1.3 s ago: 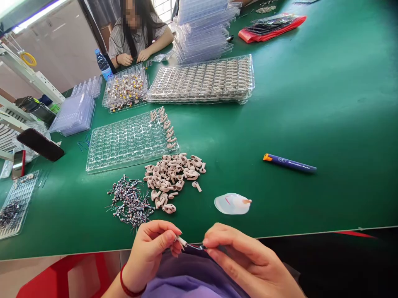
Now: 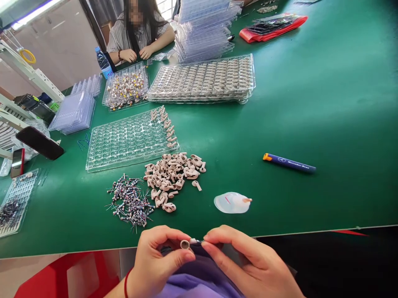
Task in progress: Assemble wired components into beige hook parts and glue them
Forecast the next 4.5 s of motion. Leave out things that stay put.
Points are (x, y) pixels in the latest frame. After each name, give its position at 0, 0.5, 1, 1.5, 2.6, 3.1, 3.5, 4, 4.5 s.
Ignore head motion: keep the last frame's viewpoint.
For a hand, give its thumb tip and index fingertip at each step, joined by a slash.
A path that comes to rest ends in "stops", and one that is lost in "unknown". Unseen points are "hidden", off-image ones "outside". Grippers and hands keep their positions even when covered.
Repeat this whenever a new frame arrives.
translucent glue bottle with needle tip: (232, 203) (232, 203) (232, 203) (232, 203) (232, 203) (232, 203) (232, 203) (233, 218) (229, 254)
beige hook-shaped plastic part: (188, 243) (190, 247) (192, 249) (194, 252) (195, 255) (195, 255) (192, 247) (178, 229) (178, 228)
small component with thin wires: (200, 242) (198, 245) (202, 247) (200, 251) (200, 256) (200, 256) (195, 247) (180, 227) (180, 225)
left hand: (196, 255)/(191, 244) (198, 259)/(193, 245) (199, 261)/(195, 248) (192, 258)/(200, 252) (199, 257)/(203, 265) (200, 258)/(204, 258) (187, 253)/(192, 245) (174, 231)/(178, 230) (174, 230)/(179, 229)
right hand: (205, 245)/(206, 251) (200, 248)/(200, 253) (203, 252)/(200, 252) (203, 253)/(201, 254) (205, 254)/(198, 259) (205, 254)/(199, 258) (217, 244)/(218, 243) (220, 221)/(221, 199) (225, 259)/(221, 238)

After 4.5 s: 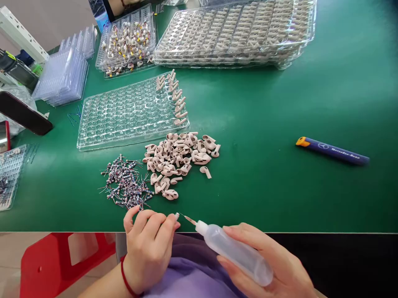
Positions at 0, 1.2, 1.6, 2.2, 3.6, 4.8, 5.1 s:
translucent glue bottle with needle tip: (235, 252) (235, 254) (242, 254) (236, 208) stops
beige hook-shaped plastic part: (176, 217) (177, 217) (177, 217) (174, 253) (173, 243) (173, 248) (177, 256)
small component with thin wires: (178, 214) (179, 215) (178, 215) (172, 246) (170, 237) (171, 241) (180, 257)
left hand: (171, 219)/(177, 218) (172, 219)/(178, 219) (171, 218)/(177, 219) (175, 252)/(175, 256) (175, 239)/(178, 245) (173, 245)/(180, 251) (177, 263)/(183, 257)

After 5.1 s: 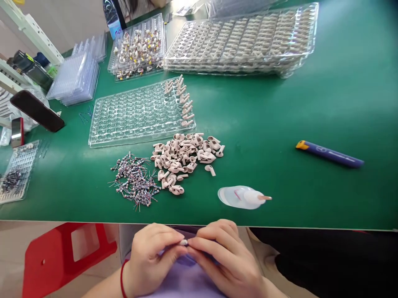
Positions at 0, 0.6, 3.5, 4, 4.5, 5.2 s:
small component with thin wires: hidden hidden (136, 159) (170, 209) (186, 226) (204, 215)
left hand: (184, 249)/(189, 244) (181, 247)/(185, 239) (130, 158)/(134, 160) (171, 211)/(169, 206) (185, 225)/(184, 223) (170, 193)/(177, 189)

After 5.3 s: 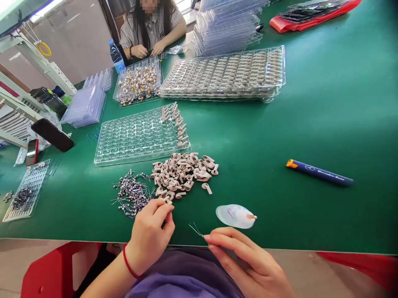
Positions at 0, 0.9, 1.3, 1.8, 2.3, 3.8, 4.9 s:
small component with thin wires: (201, 234) (204, 240) (209, 241) (208, 241) (201, 254) (201, 260) (202, 260)
beige hook-shaped plastic part: hidden hidden hidden (181, 228) (180, 245) (182, 249) (183, 253)
left hand: (167, 212)/(175, 209) (175, 212)/(183, 216) (183, 220)/(193, 214) (182, 232)/(186, 225) (176, 238)/(180, 243) (178, 240)/(181, 244) (181, 242)/(185, 250)
right hand: (216, 248)/(206, 243) (215, 246)/(212, 245) (219, 247)/(216, 247) (220, 249)/(217, 249) (212, 259)/(207, 261) (216, 265)/(210, 267) (215, 262)/(210, 267)

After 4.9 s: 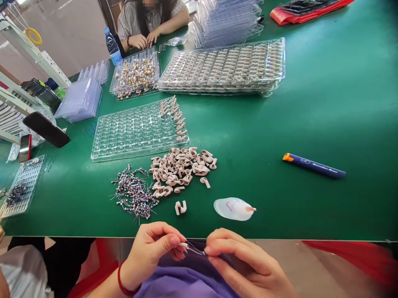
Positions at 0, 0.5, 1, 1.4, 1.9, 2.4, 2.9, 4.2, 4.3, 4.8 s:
small component with thin wires: (201, 252) (201, 251) (199, 248) (197, 245) (197, 245) (198, 248) (201, 249) (199, 252) (200, 254) (200, 251)
beige hook-shaped plastic part: (182, 246) (184, 248) (184, 245) (186, 246) (189, 247) (190, 248) (191, 250) (195, 252) stops
left hand: (180, 236)/(183, 243) (182, 237)/(185, 244) (198, 261)/(191, 246) (198, 257)/(193, 244) (201, 259)/(197, 246) (205, 264)/(198, 248) (198, 262)/(198, 248) (197, 251)/(198, 259) (197, 251)/(197, 259) (196, 249)/(194, 258)
right hand: (213, 254)/(209, 259) (214, 254)/(209, 257) (211, 253)/(209, 253) (201, 248)/(206, 256) (200, 247)/(202, 254) (200, 249)/(203, 258) (202, 252)/(201, 252) (209, 255)/(202, 257) (208, 256)/(201, 260) (202, 249)/(201, 252)

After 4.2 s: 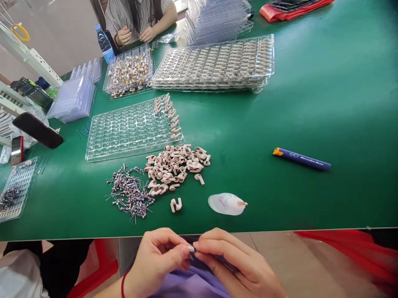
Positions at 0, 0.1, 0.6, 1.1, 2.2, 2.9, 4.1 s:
small component with thin wires: (193, 249) (195, 251) (195, 248) (182, 224) (195, 247) (195, 252) (196, 257)
beige hook-shaped plastic part: (190, 249) (191, 252) (190, 249) (182, 237) (191, 252) (190, 253) (191, 258)
left hand: (192, 248)/(193, 255) (191, 248)/(193, 256) (190, 246)/(189, 255) (181, 229)/(185, 236) (193, 252)/(194, 254) (191, 255)/(198, 258) (191, 253)/(197, 258)
right hand: (203, 251)/(196, 253) (202, 252)/(196, 256) (197, 246)/(195, 249) (194, 246)/(185, 248) (198, 244)/(194, 249) (202, 249)/(197, 253) (207, 256)/(200, 262)

